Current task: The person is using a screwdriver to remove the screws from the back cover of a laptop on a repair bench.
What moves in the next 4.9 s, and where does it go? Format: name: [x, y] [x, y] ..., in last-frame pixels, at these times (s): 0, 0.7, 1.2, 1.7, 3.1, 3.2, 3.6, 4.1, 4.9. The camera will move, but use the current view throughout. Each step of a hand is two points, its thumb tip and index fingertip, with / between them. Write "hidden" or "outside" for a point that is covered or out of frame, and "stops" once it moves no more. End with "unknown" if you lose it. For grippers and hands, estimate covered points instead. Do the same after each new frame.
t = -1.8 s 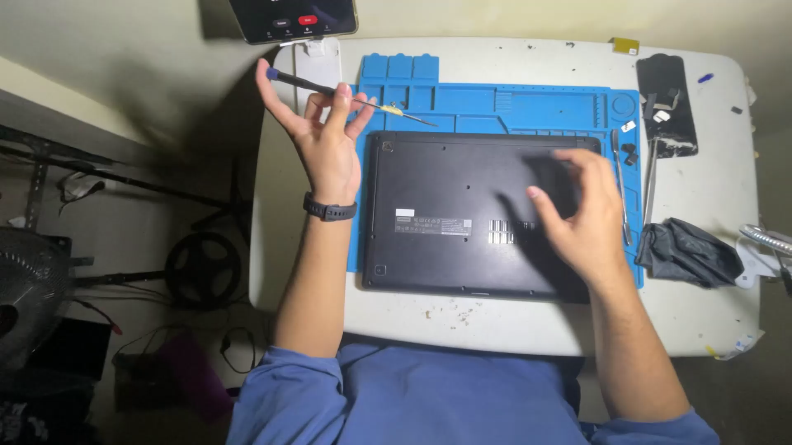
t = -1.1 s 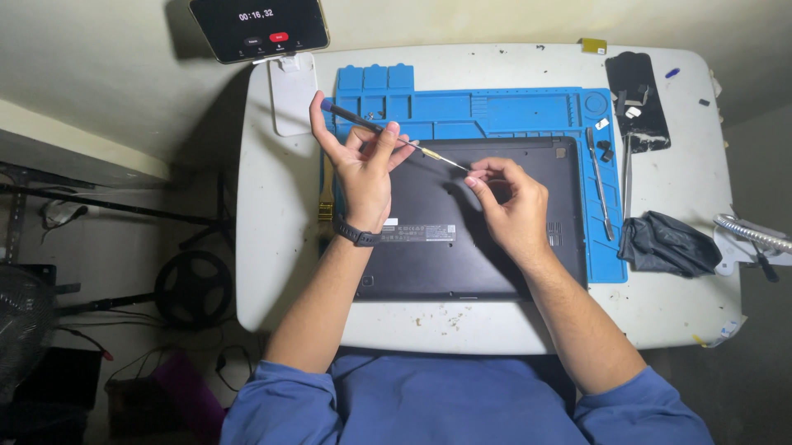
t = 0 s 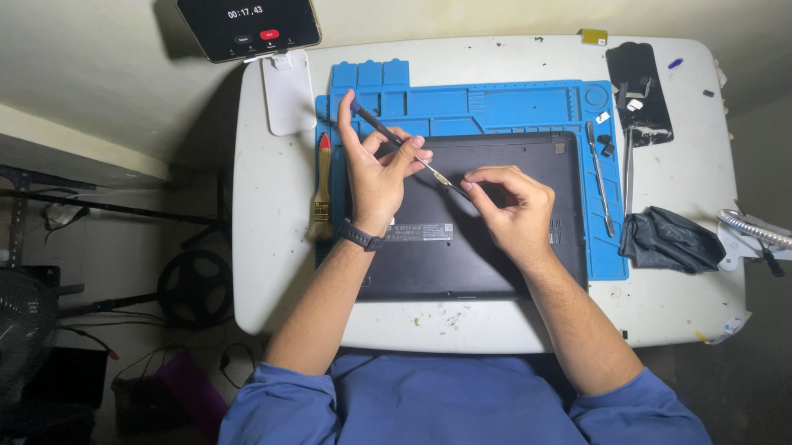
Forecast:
black precision screwdriver with blue cap: [406, 147] [409, 150] [409, 147] [413, 149] [355, 108] [348, 104] [392, 115] [419, 119] [420, 116]
left hand: [420, 135]/[350, 96] [438, 146]/[366, 98] [433, 143]/[361, 95] [440, 151]/[366, 97] [368, 108]/[295, 59] [357, 105]/[298, 55] [399, 120]/[371, 72] [418, 129]/[423, 88] [424, 119]/[424, 81]
right hand: [464, 179]/[467, 179] [451, 186]/[453, 186] [451, 187]/[455, 172] [457, 191]/[452, 179] [446, 200]/[455, 164] stops

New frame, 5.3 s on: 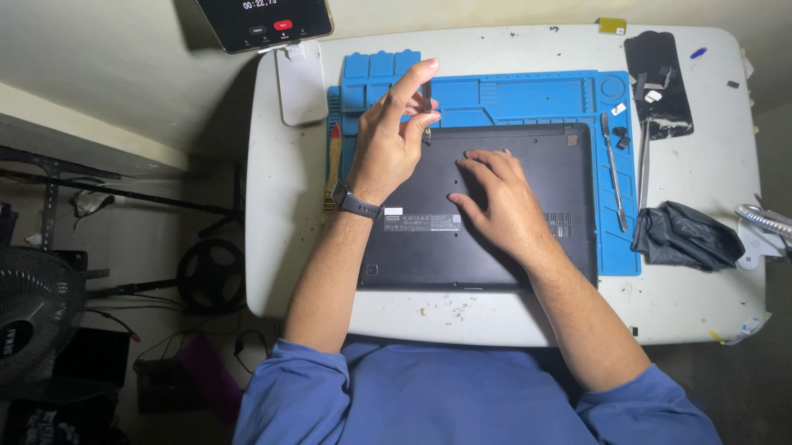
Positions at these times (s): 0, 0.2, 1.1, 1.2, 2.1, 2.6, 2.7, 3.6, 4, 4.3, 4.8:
left hand: [432, 109]/[431, 70] [428, 109]/[433, 68] [412, 82]/[410, 100] [417, 83]/[406, 100] [417, 88]/[404, 109] [428, 85]/[457, 58] [432, 84]/[443, 63] [453, 110]/[448, 56] [432, 112]/[439, 65] [441, 110]/[435, 71] [430, 109]/[427, 66]

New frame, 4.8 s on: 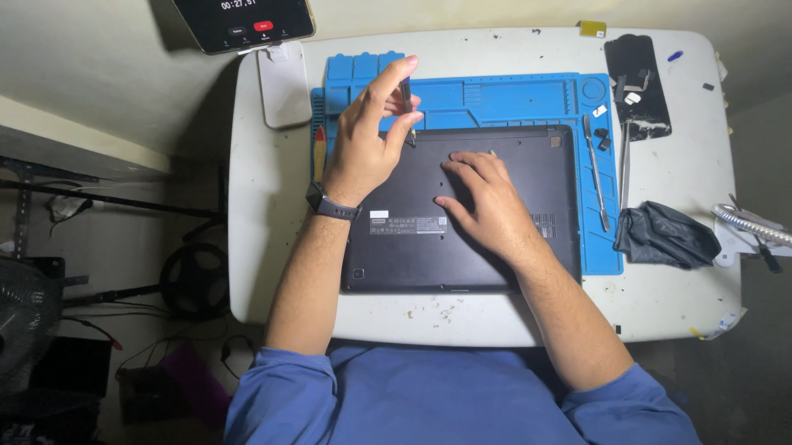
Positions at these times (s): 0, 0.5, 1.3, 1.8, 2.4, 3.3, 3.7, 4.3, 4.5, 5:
right hand: [438, 199]/[445, 165] [439, 200]/[446, 165] [438, 202]/[443, 169] [438, 200]/[442, 184] stops

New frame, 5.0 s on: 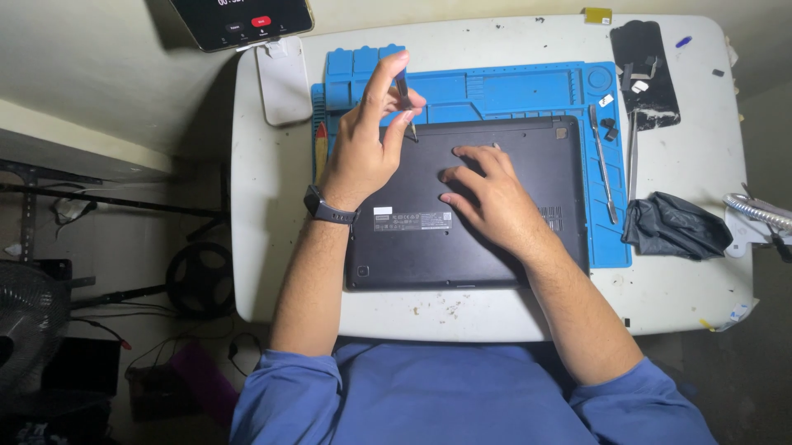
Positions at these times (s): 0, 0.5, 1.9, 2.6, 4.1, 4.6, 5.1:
black precision screwdriver with blue cap: [405, 99] [405, 97] [406, 97] [406, 98] [408, 102] [384, 99] [387, 100]
left hand: [406, 110]/[402, 60] [405, 107]/[401, 59] [417, 108]/[403, 63] [404, 109]/[404, 59] [412, 108]/[411, 68] [393, 100]/[361, 52] [395, 101]/[367, 54]

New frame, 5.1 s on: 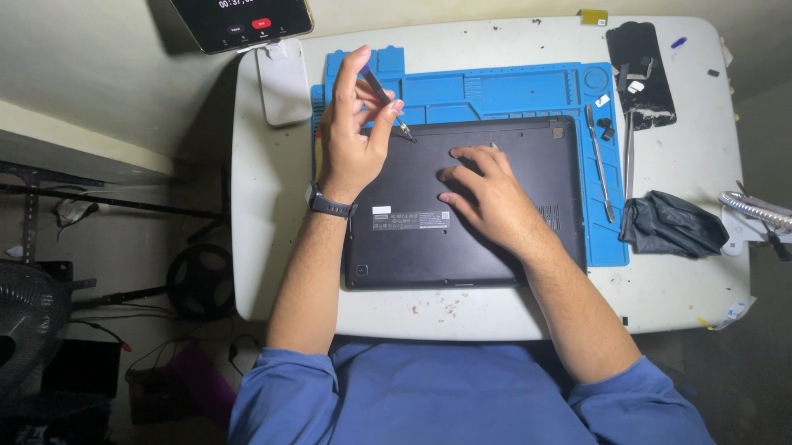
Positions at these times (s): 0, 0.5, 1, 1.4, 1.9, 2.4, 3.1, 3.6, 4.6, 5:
black precision screwdriver with blue cap: [385, 100] [404, 102] [417, 92] [413, 94] [412, 95] [364, 93] [396, 107] [416, 117] [421, 121] [425, 125]
left hand: [393, 102]/[365, 55] [405, 106]/[402, 62] [430, 98]/[426, 51] [429, 96]/[419, 51] [424, 101]/[418, 57] [368, 87]/[294, 40] [391, 92]/[324, 54] [423, 116]/[363, 60] [430, 122]/[372, 61] [435, 127]/[380, 65]
right hand: [441, 197]/[445, 179] [441, 196]/[445, 179] [441, 196]/[444, 179] [441, 196]/[445, 179] [441, 196]/[445, 179] [443, 186]/[455, 162] [473, 158]/[474, 156] [476, 155]/[475, 154] [471, 170]/[461, 161] [472, 173]/[465, 164]

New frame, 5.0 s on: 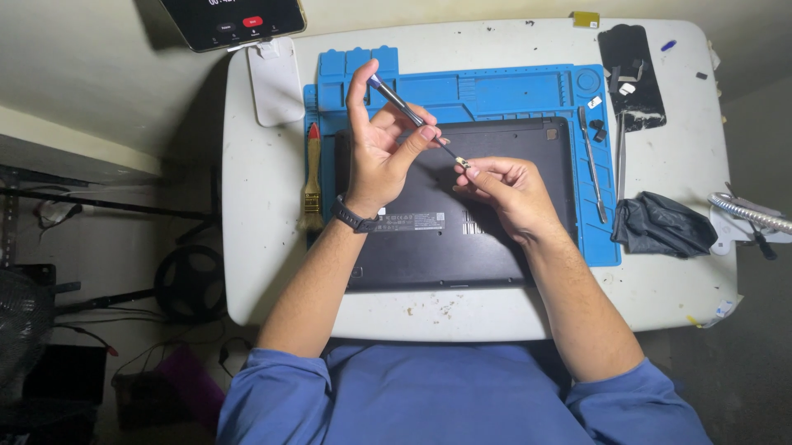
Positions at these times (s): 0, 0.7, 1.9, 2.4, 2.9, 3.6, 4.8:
black precision screwdriver with blue cap: [422, 125] [424, 125] [423, 127] [423, 129] [420, 112] [539, 77] [555, 88]
left hand: [431, 128]/[376, 64] [435, 131]/[379, 71] [434, 132]/[379, 76] [434, 133]/[381, 78] [422, 111]/[370, 61] [535, 81]/[553, 15] [546, 91]/[588, 44]
right hand: [468, 173]/[461, 164] [473, 168]/[465, 166] [474, 170]/[466, 162] [471, 172]/[466, 168] [570, 125]/[561, 111] [544, 139]/[522, 128] [546, 141]/[524, 132]

